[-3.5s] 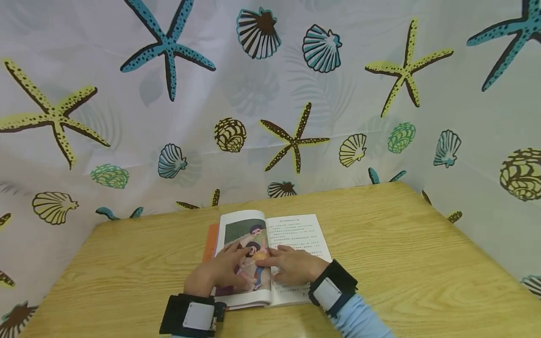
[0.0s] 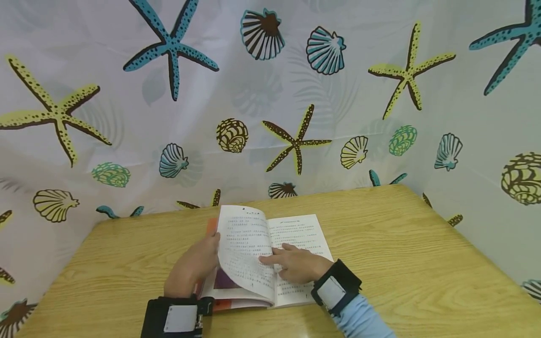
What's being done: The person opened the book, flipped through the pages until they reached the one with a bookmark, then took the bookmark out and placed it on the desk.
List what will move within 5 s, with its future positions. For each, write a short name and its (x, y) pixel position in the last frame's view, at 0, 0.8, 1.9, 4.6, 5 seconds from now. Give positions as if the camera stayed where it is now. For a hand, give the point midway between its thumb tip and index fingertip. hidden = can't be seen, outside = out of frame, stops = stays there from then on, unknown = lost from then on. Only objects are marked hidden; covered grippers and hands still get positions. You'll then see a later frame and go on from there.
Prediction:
left hand: (229, 238) (254, 265) unknown
right hand: (271, 261) (276, 256) (322, 242) (278, 259) (276, 260)

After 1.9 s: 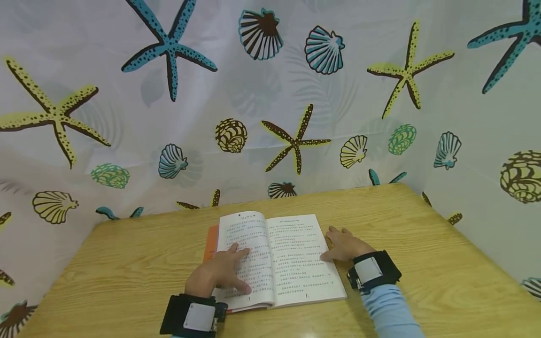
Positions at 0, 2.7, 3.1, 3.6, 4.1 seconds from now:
right hand: (322, 242) (277, 259) (276, 259) (279, 255) (312, 244)

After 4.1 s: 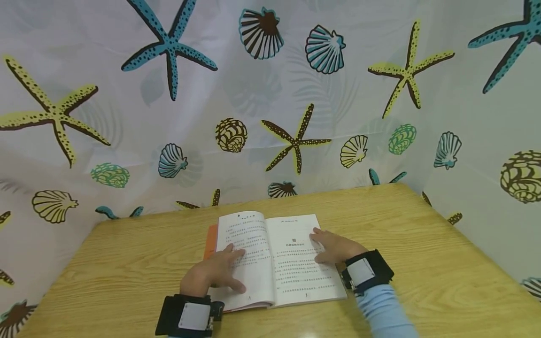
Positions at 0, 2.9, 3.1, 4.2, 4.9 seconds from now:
right hand: (312, 244) (276, 258) (277, 258) (284, 252) (318, 241)

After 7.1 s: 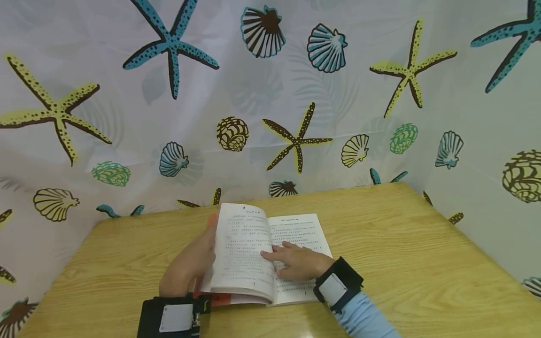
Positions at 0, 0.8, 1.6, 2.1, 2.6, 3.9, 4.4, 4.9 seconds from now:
left hand: (226, 228) (247, 263) stops
right hand: (271, 259) (275, 258) (316, 243) (319, 244) (321, 228) (275, 257) stops

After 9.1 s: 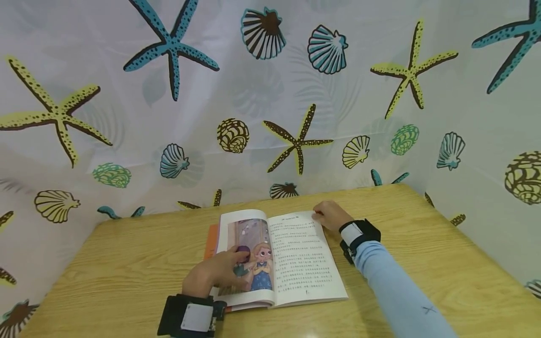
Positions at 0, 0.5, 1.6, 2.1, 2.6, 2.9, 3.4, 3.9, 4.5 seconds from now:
right hand: (316, 216) (321, 231) (306, 220) (269, 257) (273, 263) (274, 262) (273, 264) (307, 243) (315, 247)

